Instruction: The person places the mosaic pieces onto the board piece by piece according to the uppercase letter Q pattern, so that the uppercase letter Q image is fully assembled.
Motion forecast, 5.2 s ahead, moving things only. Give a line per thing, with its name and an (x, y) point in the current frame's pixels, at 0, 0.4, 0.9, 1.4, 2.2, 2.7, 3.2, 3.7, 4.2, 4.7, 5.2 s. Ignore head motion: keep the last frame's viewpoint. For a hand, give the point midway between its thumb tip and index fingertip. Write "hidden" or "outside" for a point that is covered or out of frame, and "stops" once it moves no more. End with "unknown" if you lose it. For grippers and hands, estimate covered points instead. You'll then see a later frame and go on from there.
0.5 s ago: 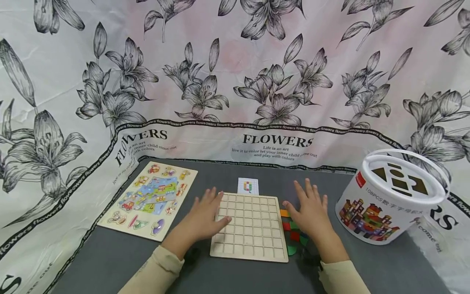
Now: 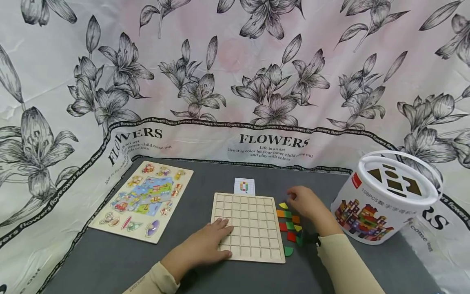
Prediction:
yellow quarter-circle tile: (283, 206) (282, 204) (275, 195) (236, 201) (236, 207) stops
red square tile: (283, 226) (283, 226) (283, 226) (283, 226) (283, 226) (283, 226) (282, 225) (261, 200) (245, 203) stops
right hand: (290, 197) (285, 204) (274, 196) (239, 199) (238, 204) (280, 205) (283, 223) (267, 199) (248, 200) (250, 199) (297, 217)

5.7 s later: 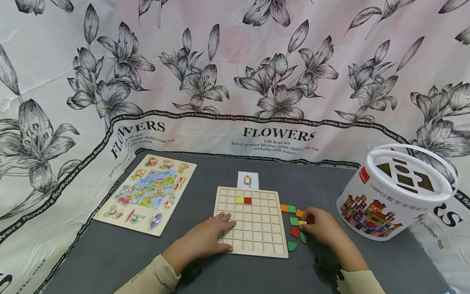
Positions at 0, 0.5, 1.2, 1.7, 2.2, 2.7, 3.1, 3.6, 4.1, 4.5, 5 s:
yellow quarter-circle tile: (303, 222) (265, 199) (257, 201) stops
green square tile: (292, 209) (292, 209) (292, 209) (292, 209) (292, 209) (292, 209) (292, 209) (293, 209) (269, 207) (257, 206) (256, 209)
right hand: (303, 221) (268, 196) (261, 198) (261, 199) (259, 201) (278, 192) (300, 207) (296, 209) (276, 204) (262, 203) (261, 207)

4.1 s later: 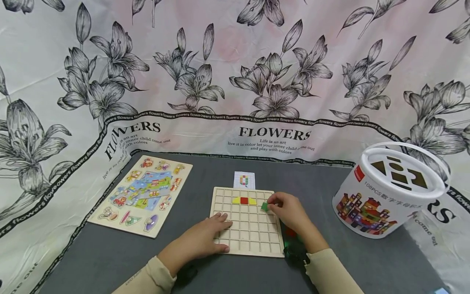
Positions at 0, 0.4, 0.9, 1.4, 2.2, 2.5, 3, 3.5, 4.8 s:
green square tile: (265, 207) (253, 206) stops
green square tile: (290, 221) (290, 221) (290, 221) (290, 221) (279, 214) (256, 212) (253, 217) stops
orange square tile: (297, 213) (297, 213) (297, 213) (297, 213) (297, 213) (297, 213) (297, 213) hidden (236, 204)
right hand: (272, 203) (258, 203) (257, 206) (280, 203) (283, 214) (261, 210) (257, 214) (272, 206) (242, 201)

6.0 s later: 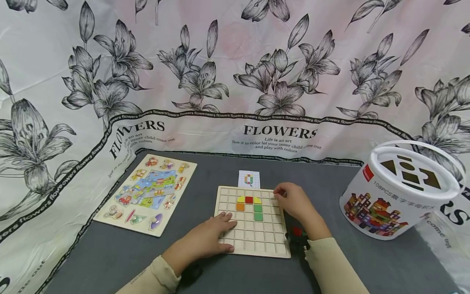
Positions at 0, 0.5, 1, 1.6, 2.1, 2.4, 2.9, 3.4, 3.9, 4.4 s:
orange square tile: (287, 208) (287, 209) (279, 198) (240, 211) stops
green quarter-circle tile: (306, 238) (306, 238) (306, 238) (306, 238) (306, 238) (306, 238) (306, 238) (308, 236) (310, 234) (313, 229)
right hand: (276, 196) (288, 208) (281, 199) (244, 210) (244, 211) (244, 214) (283, 211) (299, 231) (309, 231) (316, 230)

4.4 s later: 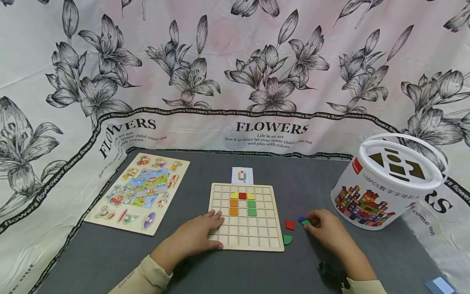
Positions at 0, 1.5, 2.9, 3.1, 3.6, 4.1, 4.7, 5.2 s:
green quarter-circle tile: (305, 223) (233, 218) stops
red square tile: (290, 225) (290, 225) (290, 225) (289, 224) (286, 213) (244, 217) stops
right hand: (308, 223) (236, 218) (292, 218) (292, 223) (286, 214) (248, 216) (247, 220) (266, 216)

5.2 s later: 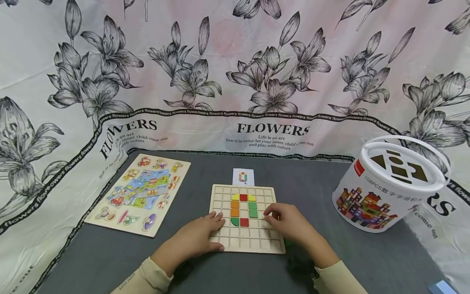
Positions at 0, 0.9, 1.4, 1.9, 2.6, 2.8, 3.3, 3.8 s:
green quarter-circle tile: hidden (288, 239) (288, 236) (260, 218) (254, 222) stops
right hand: (267, 218) (288, 240) (291, 233) (264, 218) (258, 220) (258, 221) (273, 211) unknown

